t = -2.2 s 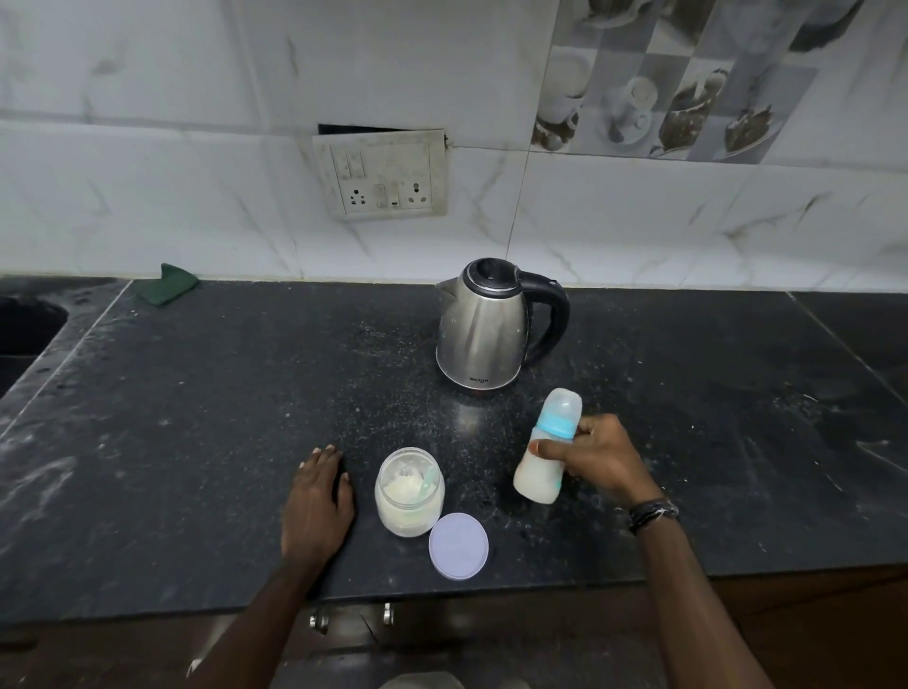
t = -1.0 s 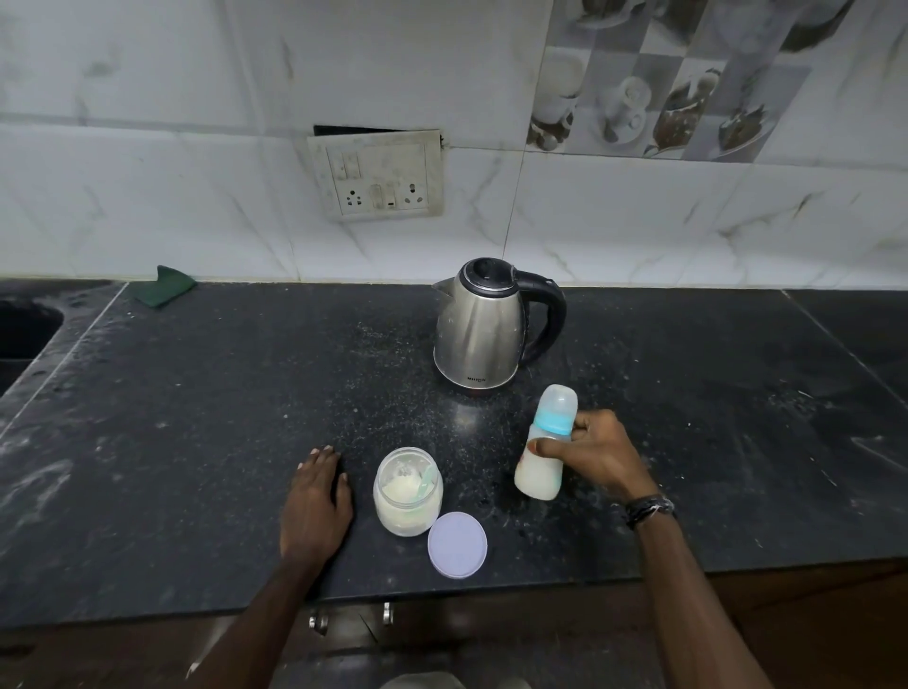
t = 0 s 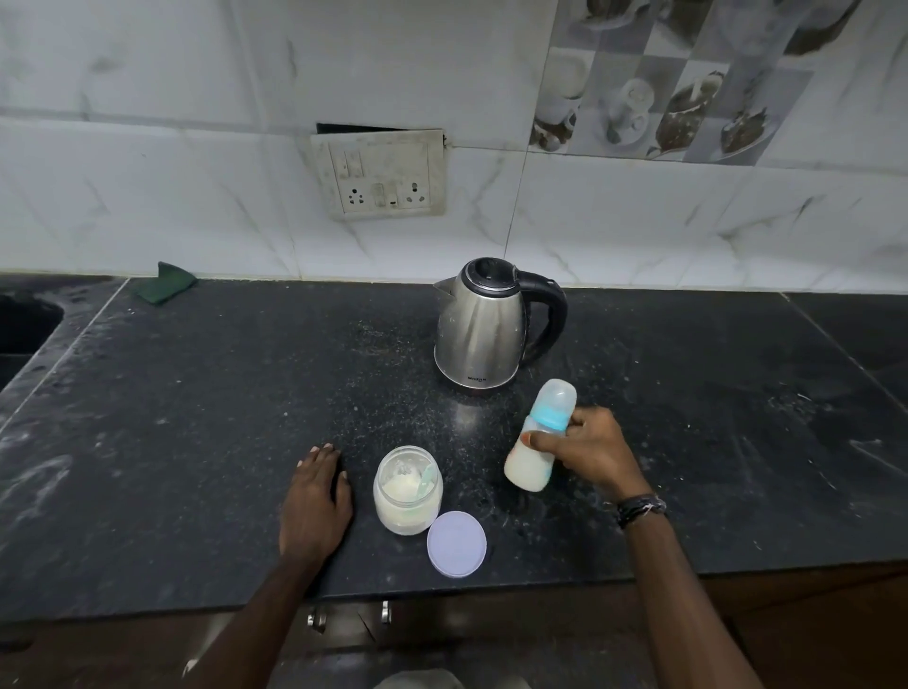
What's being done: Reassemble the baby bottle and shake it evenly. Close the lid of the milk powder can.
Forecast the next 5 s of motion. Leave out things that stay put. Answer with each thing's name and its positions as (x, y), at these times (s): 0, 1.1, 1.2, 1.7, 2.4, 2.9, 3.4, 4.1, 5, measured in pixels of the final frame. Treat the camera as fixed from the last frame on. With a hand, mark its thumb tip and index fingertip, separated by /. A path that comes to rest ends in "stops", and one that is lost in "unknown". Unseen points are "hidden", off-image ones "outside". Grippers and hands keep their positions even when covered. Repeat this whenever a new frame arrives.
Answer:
baby bottle with blue collar: (541, 435) (539, 452) (538, 437) (542, 442) (538, 435) (535, 415) (510, 389) stops
left hand: (341, 479)/(336, 462) (340, 479)/(334, 461) (340, 480)/(334, 461) (340, 484)/(336, 460) (342, 480)/(336, 462) (342, 480)/(336, 461) (340, 481)/(335, 458) (339, 482)/(335, 459) (427, 526)/(384, 445)
right hand: (524, 447)/(543, 437) (519, 456)/(543, 451) (521, 452)/(542, 445) (520, 448)/(545, 445) (522, 445)/(539, 433) (516, 430)/(536, 409) (491, 403)/(519, 380) (485, 429)/(528, 408) (435, 584)/(457, 516)

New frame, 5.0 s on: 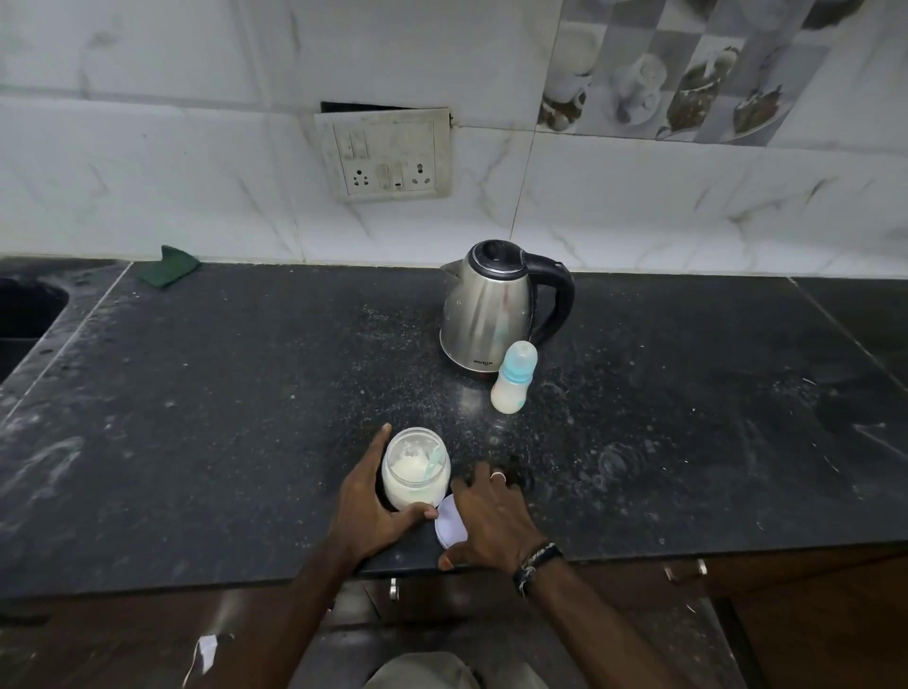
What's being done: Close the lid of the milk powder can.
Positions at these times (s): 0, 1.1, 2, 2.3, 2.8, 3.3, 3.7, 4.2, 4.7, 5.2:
clear milk powder jar: (416, 472) (426, 488) (425, 489) (426, 487) (426, 489) (425, 490) (425, 490) (428, 480) (439, 407) (454, 377)
round lavender lid: (461, 523) (428, 469) (427, 473) (429, 471) (429, 472) (429, 473) (430, 472) (430, 463) (443, 390) (458, 355)
left hand: (436, 506)/(392, 428) (455, 524)/(415, 456) (458, 524)/(412, 457) (457, 523)/(411, 464) (459, 522)/(414, 468) (459, 525)/(406, 468) (460, 527)/(410, 467) (456, 513)/(415, 451) (466, 436)/(428, 386) (470, 397)/(436, 352)
right hand: (443, 562)/(464, 496) (429, 501)/(424, 457) (419, 440)/(445, 444) (424, 487)/(432, 435) (405, 450)/(453, 458) (414, 499)/(420, 445) (409, 495)/(438, 446) (470, 413)/(485, 457) (476, 469)/(487, 469) (475, 461)/(487, 458)

